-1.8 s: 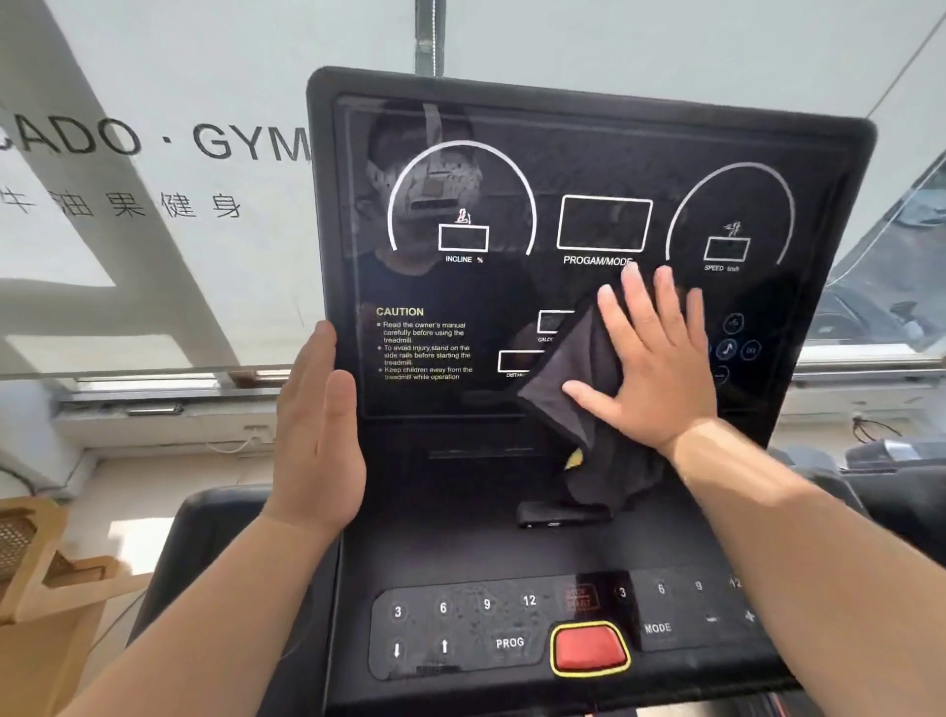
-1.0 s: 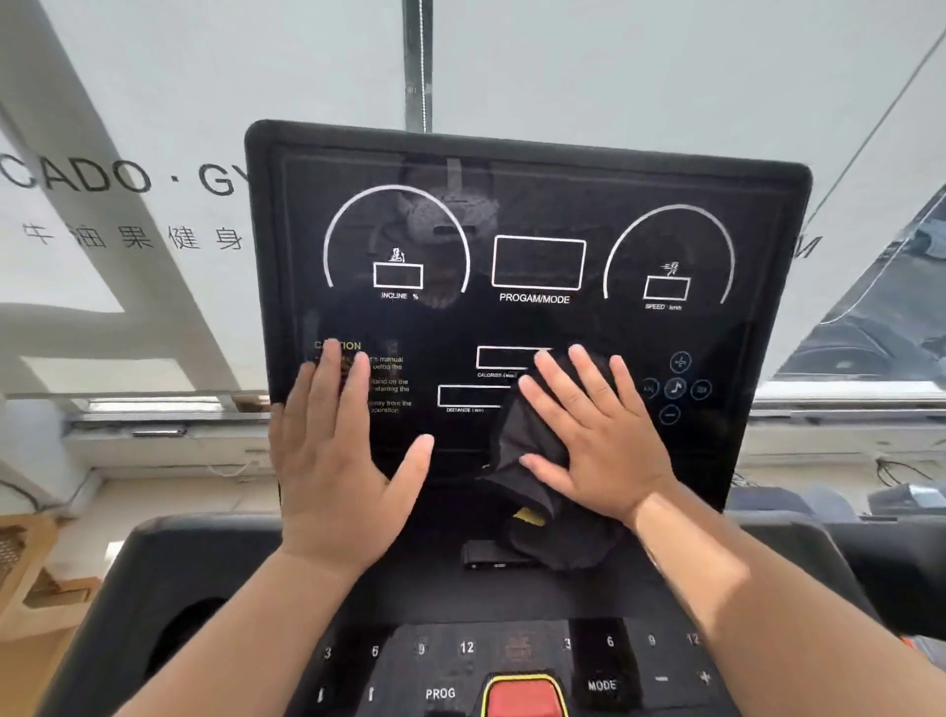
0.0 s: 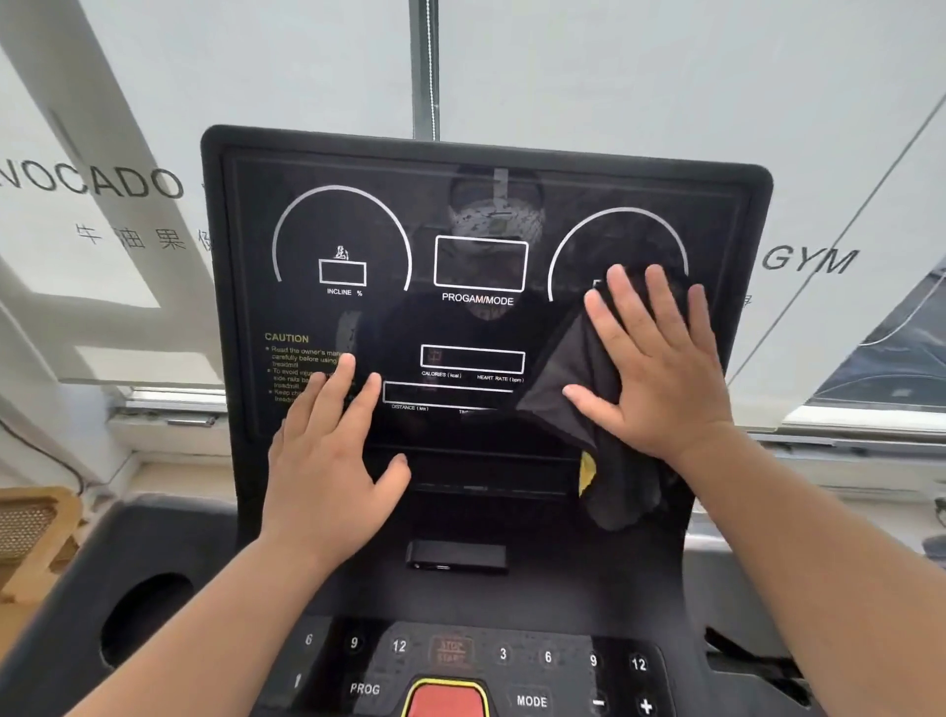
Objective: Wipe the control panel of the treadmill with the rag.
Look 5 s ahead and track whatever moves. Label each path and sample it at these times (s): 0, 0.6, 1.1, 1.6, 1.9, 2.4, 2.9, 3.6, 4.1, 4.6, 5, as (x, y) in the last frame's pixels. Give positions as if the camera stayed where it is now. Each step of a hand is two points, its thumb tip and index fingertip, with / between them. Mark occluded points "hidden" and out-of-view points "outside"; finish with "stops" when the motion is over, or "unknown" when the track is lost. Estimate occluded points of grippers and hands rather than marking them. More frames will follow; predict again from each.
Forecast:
yellow and dark gray rag: (618, 396) (527, 430) (661, 287) (631, 481) (670, 285) (635, 516) (659, 324) (664, 312) (633, 545) (577, 586) (595, 604)
left hand: (400, 460)/(372, 384) (403, 454)/(382, 392) (469, 469)/(460, 389) (475, 465)/(460, 390) (479, 466)/(462, 388) (484, 467)/(461, 389) (481, 465)/(462, 388) (480, 464)/(459, 387) (461, 500)/(445, 415) (404, 540)/(382, 461) (389, 560)/(369, 477)
right hand: (571, 380)/(596, 287) (491, 435)/(476, 357) (613, 263)/(685, 164) (591, 477)/(574, 402) (628, 267)/(686, 157) (604, 488)/(612, 414) (622, 304)/(670, 209) (623, 295)/(670, 194) (583, 520)/(613, 442) (515, 546)/(540, 472) (566, 535)/(586, 481)

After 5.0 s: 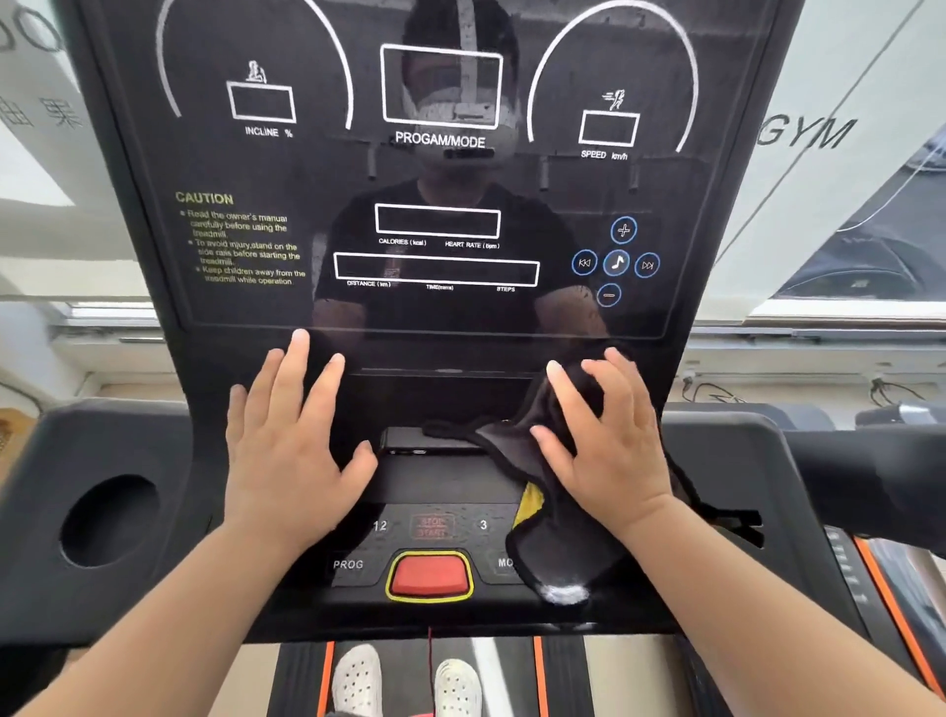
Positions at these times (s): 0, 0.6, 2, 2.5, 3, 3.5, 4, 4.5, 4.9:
yellow and dark gray rag: (573, 476) (415, 444) (378, 333) (270, 400) (310, 557) (261, 586) (288, 558) (575, 546) (512, 558)
left hand: (363, 448)/(332, 366) (298, 455)/(255, 371) (169, 378)/(158, 301) (116, 405)/(133, 341) (135, 514)/(190, 473) (140, 518)/(187, 473) (157, 541)/(188, 487) (315, 565)/(322, 509) (346, 579)/(350, 521)
right hand: (545, 415)/(567, 360) (342, 448)/(341, 372) (317, 317)/(378, 221) (219, 433)/(208, 342) (244, 622)/(264, 516) (186, 651)/(207, 550) (221, 596)/(247, 508) (538, 548)/(579, 479) (468, 580)/(485, 489)

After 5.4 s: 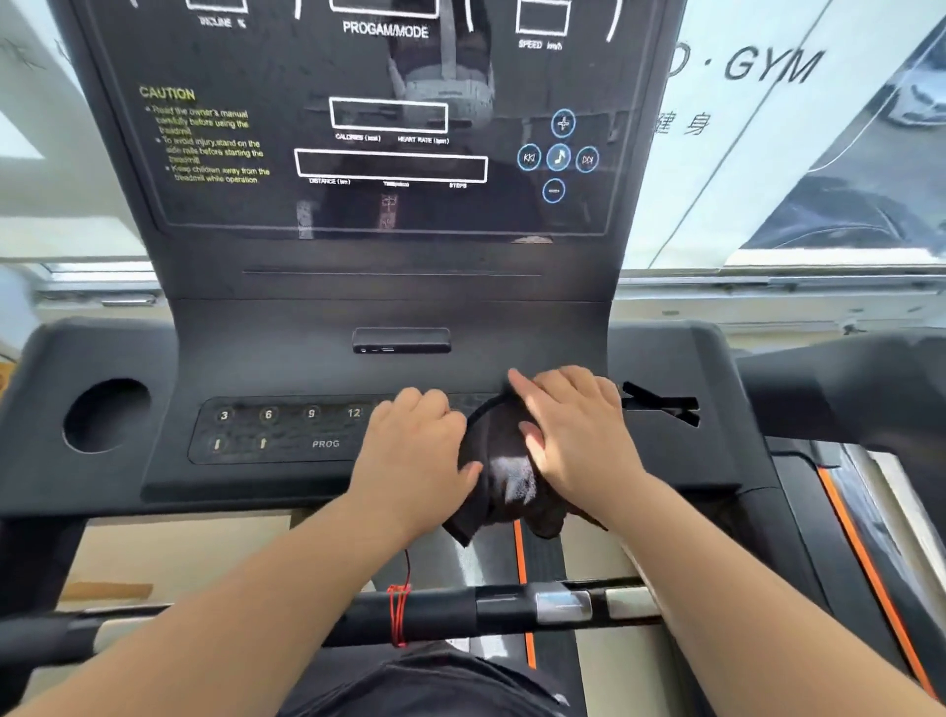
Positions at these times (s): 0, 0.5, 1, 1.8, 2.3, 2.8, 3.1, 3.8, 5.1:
yellow and dark gray rag: (514, 461) (553, 420) (540, 419) (546, 377) (566, 403) (556, 428) (543, 379) (535, 401) (489, 435)
left hand: (478, 471)/(448, 448) (492, 367)/(500, 344) (488, 465)/(468, 446) (271, 423)/(237, 397) (257, 414)/(229, 390) (274, 410)/(241, 382) (274, 410)/(241, 382) (269, 410)/(240, 382) (260, 412)/(246, 386)
right hand: (529, 434)/(522, 385) (596, 327)/(593, 325) (580, 510)/(591, 468) (456, 382)/(544, 301) (486, 401)/(556, 328) (490, 468)/(496, 403) (470, 376)/(530, 305) (466, 419)/(470, 356) (426, 455)/(436, 388)

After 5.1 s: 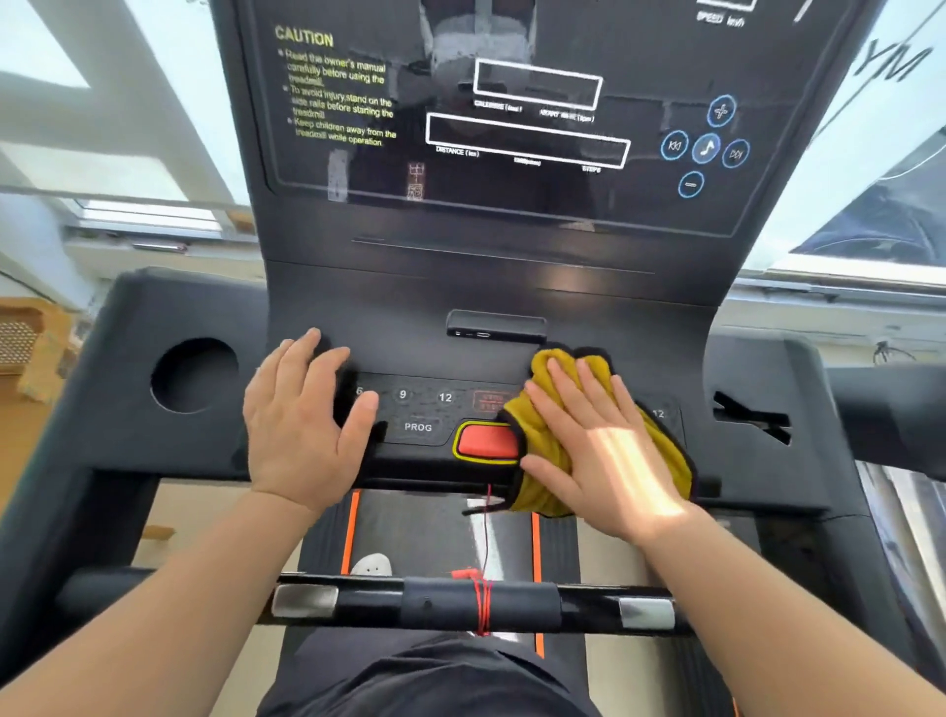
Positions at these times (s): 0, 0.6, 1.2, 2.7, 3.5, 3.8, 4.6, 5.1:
yellow and dark gray rag: (591, 436) (418, 425) (437, 425) (344, 404) (381, 422) (491, 438) (570, 451) (609, 436)
left hand: (363, 390)/(340, 359) (245, 402)/(255, 380) (231, 390)/(246, 363) (199, 362)/(233, 342) (288, 369)/(302, 335) (295, 381)/(308, 337) (437, 421)/(419, 370) (446, 415)/(422, 368)
right hand: (526, 450)/(531, 380) (312, 460)/(364, 358) (346, 422)/(431, 368) (253, 429)/(268, 359) (286, 447)/(320, 376) (445, 420)/(496, 368) (511, 460)/(552, 386) (533, 444)/(543, 387)

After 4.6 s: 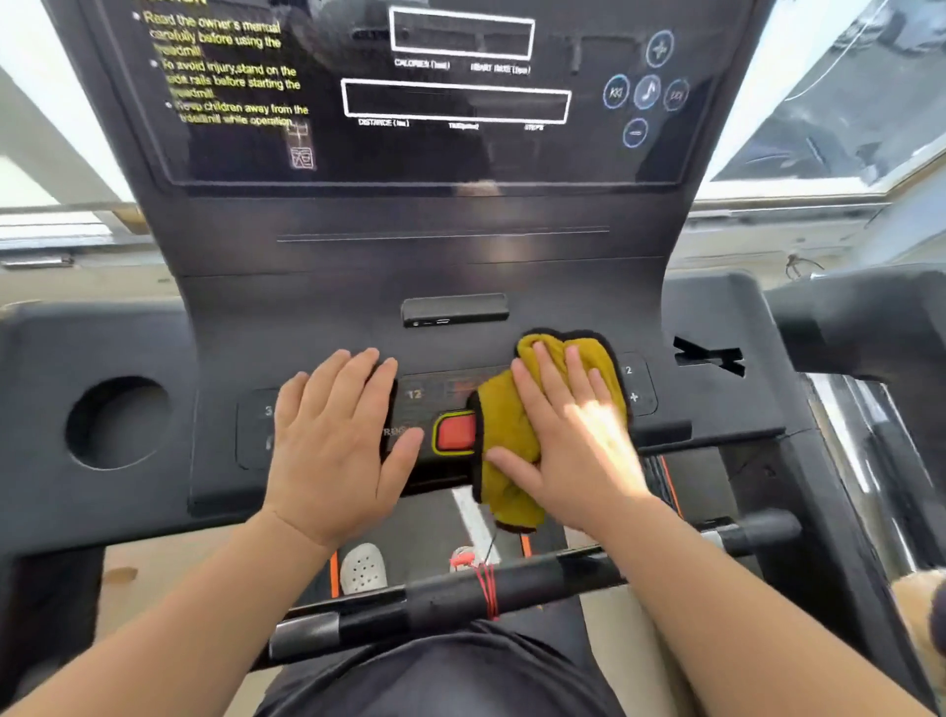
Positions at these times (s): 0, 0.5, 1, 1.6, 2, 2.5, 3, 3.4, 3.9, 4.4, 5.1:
yellow and dark gray rag: (547, 426) (582, 402) (612, 341) (640, 256) (696, 9) (723, 24) outside (688, 35) (653, 38) outside (580, 111)
left hand: (408, 424)/(378, 371) (416, 415)/(381, 368) (414, 402)/(374, 353) (473, 244)/(424, 169) (464, 166)/(409, 62) (469, 159)/(428, 89) (468, 155)/(427, 88) (465, 158)/(426, 89) (464, 161)/(427, 92) (394, 164)/(343, 84) (383, 164)/(335, 77)
right hand: (491, 446)/(518, 362) (509, 426)/(509, 364) (552, 328)/(597, 258) (594, 240)/(663, 153) (564, 33)/outside (615, 124)/outside (531, 68)/outside (586, 137)/outside (542, 109)/outside outside (498, 182)/(476, 53)

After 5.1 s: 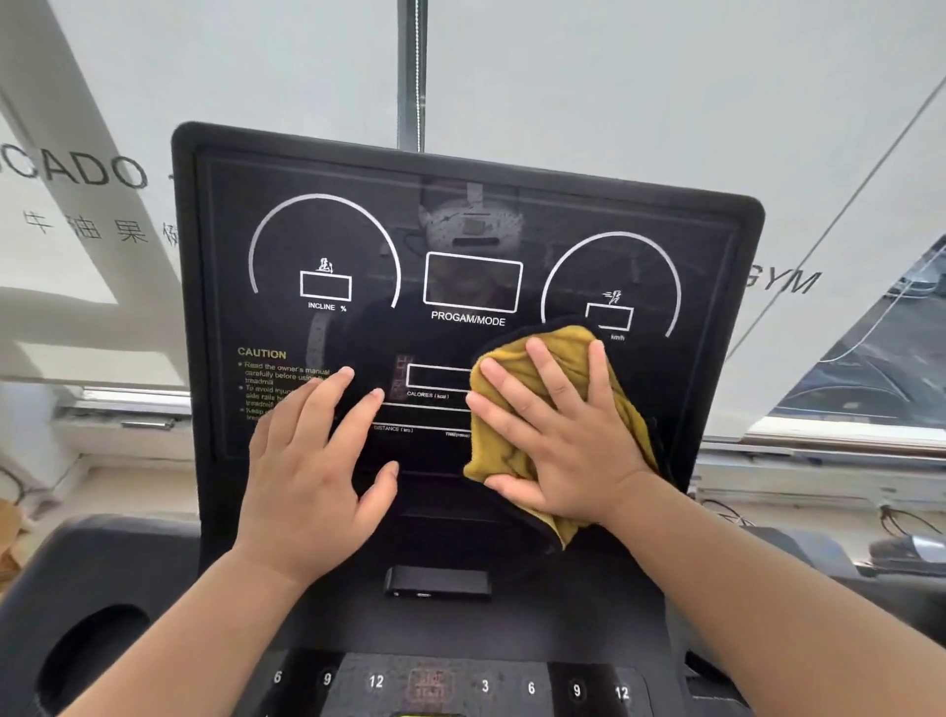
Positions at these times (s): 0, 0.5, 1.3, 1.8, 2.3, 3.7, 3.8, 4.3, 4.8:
yellow and dark gray rag: (559, 429) (533, 270) (528, 274) (422, 242) (480, 258) (289, 448) (300, 446) (273, 431) (337, 332)
left hand: (384, 461)/(364, 396) (314, 471)/(285, 405) (237, 459)/(219, 394) (236, 469)/(226, 403) (199, 473)/(213, 407) (131, 540)/(149, 522) (133, 533)/(161, 495) (118, 540)/(167, 476) (139, 540)/(184, 475)
right hand: (489, 472)/(474, 384) (431, 282)/(496, 163) (425, 249)/(533, 161) (325, 242)/(375, 123) (378, 212)/(471, 121) (225, 496)/(207, 407) (240, 502)/(212, 412) (197, 467)/(206, 368) (253, 360)/(295, 252)

